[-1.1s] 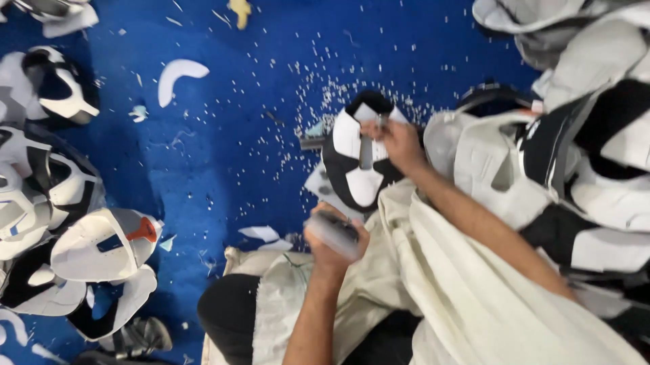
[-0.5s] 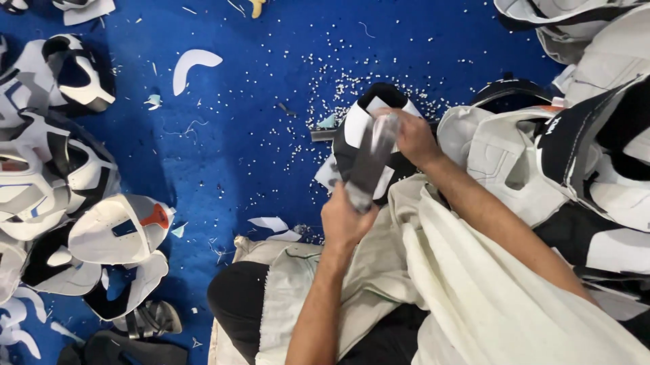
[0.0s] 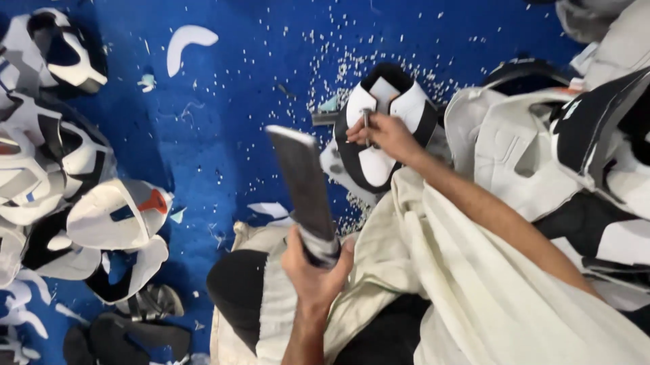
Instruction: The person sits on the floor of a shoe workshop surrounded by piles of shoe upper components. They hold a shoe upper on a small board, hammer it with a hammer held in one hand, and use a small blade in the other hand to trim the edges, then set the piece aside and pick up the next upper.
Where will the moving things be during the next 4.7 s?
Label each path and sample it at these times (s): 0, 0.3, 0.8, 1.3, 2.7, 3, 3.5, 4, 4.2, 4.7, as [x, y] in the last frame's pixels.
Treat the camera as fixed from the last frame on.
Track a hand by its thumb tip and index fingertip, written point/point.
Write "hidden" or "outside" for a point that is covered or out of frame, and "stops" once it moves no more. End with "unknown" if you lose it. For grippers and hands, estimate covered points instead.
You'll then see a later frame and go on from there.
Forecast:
flat metal hammer bar with wrapped grip: [304, 193] [287, 313] [299, 208] [333, 178] [348, 160] [291, 298] [326, 235] [330, 234] [333, 233] [342, 231]
small metal punch tool: [367, 126] [364, 123] [371, 121] [370, 120] [373, 104] [374, 91] [465, 79] [513, 108] [565, 132] hidden
black and white shoe upper: [384, 128] [384, 128] [384, 128] [384, 128] [384, 128] [384, 128] [384, 128] [413, 103] [231, 44] hidden
white shoe upper with blue and orange accents: [503, 152] [503, 152] [503, 152] [503, 152] [503, 152] [503, 152] [503, 152] [516, 170] [518, 139] [405, 110]
left hand: [349, 243]/[318, 231] [350, 252]/[326, 236] [352, 243]/[318, 222] [355, 219]/[330, 210] [360, 206]/[338, 195] [351, 224]/[331, 215] [335, 265]/[305, 253] [382, 105]/[357, 99] [317, 123]/[308, 119] [340, 138]/[342, 109]
right hand: [361, 131]/[356, 130] [361, 136]/[353, 134] [367, 120]/[363, 120] [363, 118]/[357, 117] [372, 109]/[364, 106] [366, 90]/[366, 95] [454, 82]/[446, 75] [506, 110]/[495, 100] [547, 102]/[536, 99] [397, 150]/[397, 98]

